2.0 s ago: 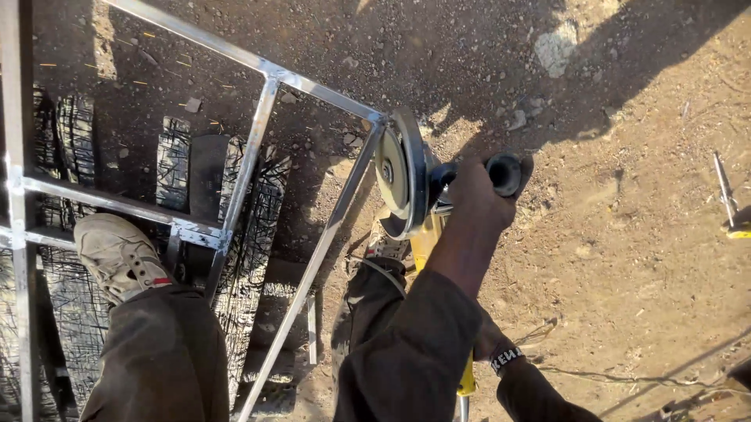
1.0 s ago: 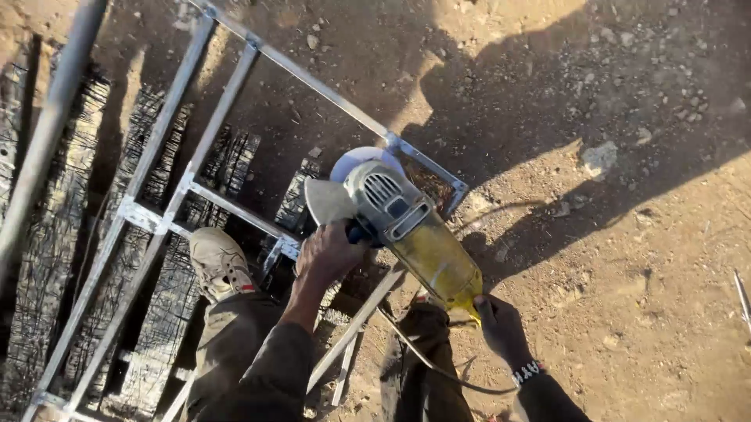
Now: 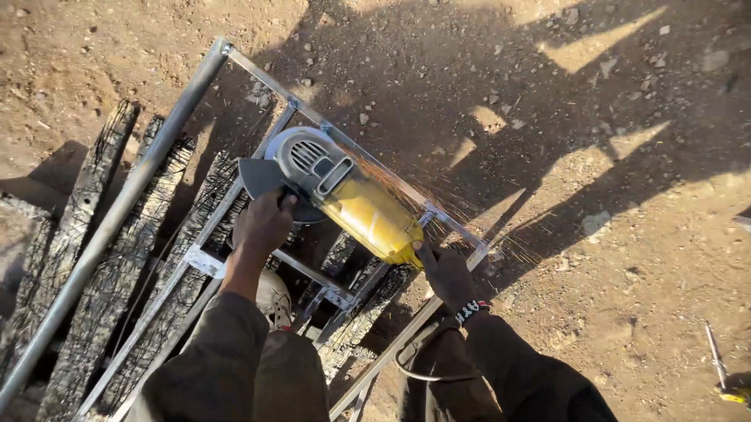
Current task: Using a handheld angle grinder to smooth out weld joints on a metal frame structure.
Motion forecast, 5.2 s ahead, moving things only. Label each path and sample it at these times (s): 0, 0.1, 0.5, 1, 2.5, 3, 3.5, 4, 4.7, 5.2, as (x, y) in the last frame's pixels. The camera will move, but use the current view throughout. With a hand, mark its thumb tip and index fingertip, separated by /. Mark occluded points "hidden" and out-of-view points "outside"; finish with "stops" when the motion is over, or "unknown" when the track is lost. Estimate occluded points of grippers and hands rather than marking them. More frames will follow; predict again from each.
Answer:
yellow angle grinder: (346, 193) (342, 192) (361, 200) (355, 199) (321, 171) (318, 171) (310, 162) (310, 177) (307, 96) (283, 53)
left hand: (292, 199)/(285, 196) (293, 196)/(287, 192) (307, 200)/(301, 193) (297, 197)/(292, 190) (269, 175)/(264, 169) (263, 177)/(259, 172) (255, 167)/(252, 165) (253, 181)/(247, 176) (244, 118)/(251, 130) (240, 97)/(252, 116)
right hand: (418, 244)/(420, 268) (414, 242)/(415, 260) (430, 255)/(427, 273) (425, 258)/(423, 284) (388, 222)/(388, 248) (394, 223)/(392, 248) (386, 214)/(388, 234) (374, 232)/(373, 261) (397, 131)/(409, 160) (381, 41)/(414, 83)

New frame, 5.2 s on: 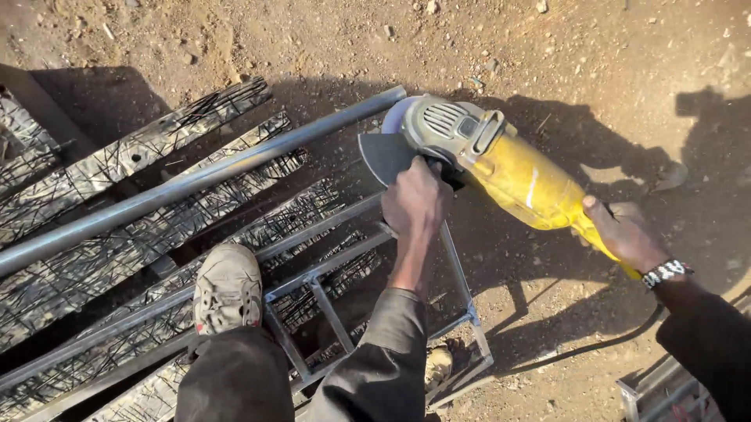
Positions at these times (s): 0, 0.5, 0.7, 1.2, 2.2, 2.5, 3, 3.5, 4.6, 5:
yellow angle grinder: (490, 152) (495, 157) (494, 156) (490, 159) (479, 162) (479, 166) (482, 162) (480, 167) (438, 269) (350, 361)
left hand: (433, 165)/(428, 184) (433, 164)/(426, 182) (430, 169)/(421, 195) (437, 158)/(433, 190) (411, 165)/(413, 183) (414, 181)/(425, 199) (428, 162)/(417, 178) (426, 175)/(423, 179) (393, 287)/(378, 271) (313, 418)/(304, 401)
right hand: (587, 199)/(577, 234) (584, 206)/(577, 245) (581, 208)/(582, 246) (577, 205)/(588, 244) (569, 209)/(569, 245) (570, 218)/(579, 250) (557, 211)/(557, 239) (549, 218)/(550, 243) (499, 325)/(496, 350) (434, 378)/(447, 392)

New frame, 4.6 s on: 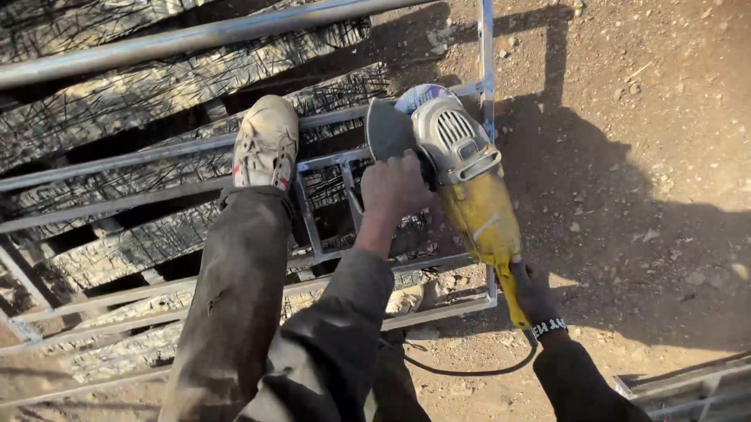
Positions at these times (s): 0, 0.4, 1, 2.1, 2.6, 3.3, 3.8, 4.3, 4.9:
yellow angle grinder: (472, 182) (363, 242) (334, 228) (127, 366) (86, 360) (83, 364) (77, 371) (28, 376) outside
left hand: (422, 180)/(411, 165) (318, 276)/(313, 263) (278, 258)/(272, 245) (109, 399)/(126, 383) (33, 411)/(58, 390) (19, 416)/(41, 398) outside/(42, 404) outside outside
right hand: (516, 256)/(505, 280) (436, 283)/(445, 303) (417, 270)/(434, 289) (171, 382)/(223, 375) (148, 384)/(190, 399) (151, 391)/(190, 403) (139, 388)/(171, 396) (87, 381)/(126, 400) outside/(44, 419)

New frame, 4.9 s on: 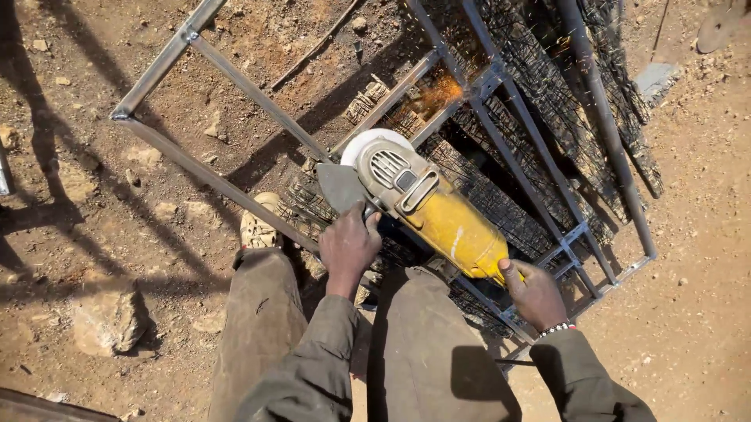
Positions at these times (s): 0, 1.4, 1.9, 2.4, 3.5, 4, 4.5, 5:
yellow angle grinder: (425, 204) (409, 222) (397, 228) (407, 225) (404, 223) (404, 224) (407, 222) (396, 230)
left hand: (379, 217)/(364, 208) (349, 243)/(347, 216) (341, 241)/(337, 218) (351, 235)/(348, 218) (355, 238)/(341, 230) (341, 248)/(337, 233) (359, 231)/(345, 222) (353, 249)/(339, 243)
right hand: (507, 257)/(504, 288) (471, 279)/(467, 302) (452, 282)/(454, 312) (457, 288)/(455, 317) (473, 275)/(482, 306) (472, 285)/(488, 309) (468, 273)/(475, 308) (476, 270)/(477, 290)

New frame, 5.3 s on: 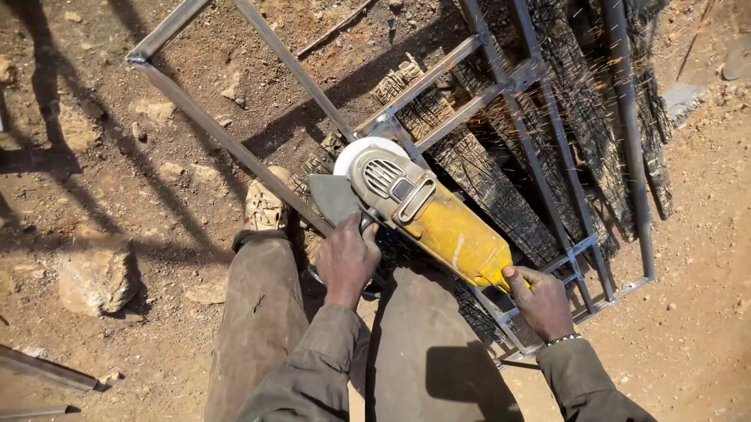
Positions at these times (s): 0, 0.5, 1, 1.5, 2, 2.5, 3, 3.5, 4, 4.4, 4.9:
yellow angle grinder: (420, 211) (421, 213) (414, 211) (399, 216) (388, 209) (402, 219) (411, 225) (417, 224) (414, 231) (441, 171) (503, 118)
left hand: (375, 225)/(359, 216) (370, 230)/(357, 212) (368, 225)/(354, 217) (353, 222)/(336, 213) (333, 223)/(323, 209) (353, 226)/(340, 213) (351, 253)/(347, 224) (371, 228)/(353, 224) (368, 240)/(355, 225) (380, 168)/(381, 152) (463, 108)/(444, 91)
right hand: (512, 267)/(506, 282) (507, 272)/(505, 271) (498, 266)/(492, 274) (466, 276)/(471, 311) (454, 275)/(462, 306) (473, 280)/(465, 281) (479, 280)/(474, 282) (477, 276)/(479, 305) (472, 283)/(478, 313) (485, 244)/(473, 275) (530, 203)/(508, 230)

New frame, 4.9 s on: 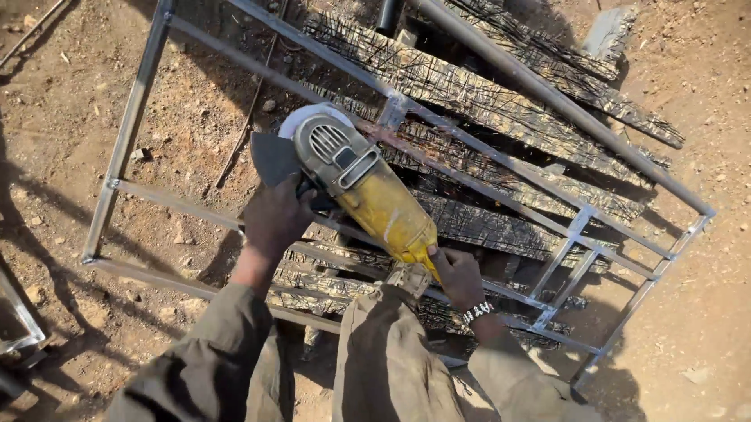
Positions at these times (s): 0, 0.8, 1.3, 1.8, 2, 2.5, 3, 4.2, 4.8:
yellow angle grinder: (364, 183) (369, 196) (372, 192) (362, 188) (359, 186) (361, 190) (362, 199) (412, 219) (444, 202)
left hand: (314, 199)/(300, 188) (323, 212)/(308, 200) (327, 207)/(312, 195) (316, 205)/(301, 194) (310, 196)/(294, 183) (314, 202)/(299, 190) (320, 220)/(306, 211) (368, 223)/(352, 209) (400, 216)/(382, 208)
right hand: (433, 242)/(433, 273) (444, 247)/(437, 261) (452, 240)/(442, 260) (441, 236)/(432, 266) (433, 244)/(427, 270) (435, 242)/(429, 275) (443, 247)/(434, 259) (475, 282)/(466, 302) (525, 251)/(525, 282)

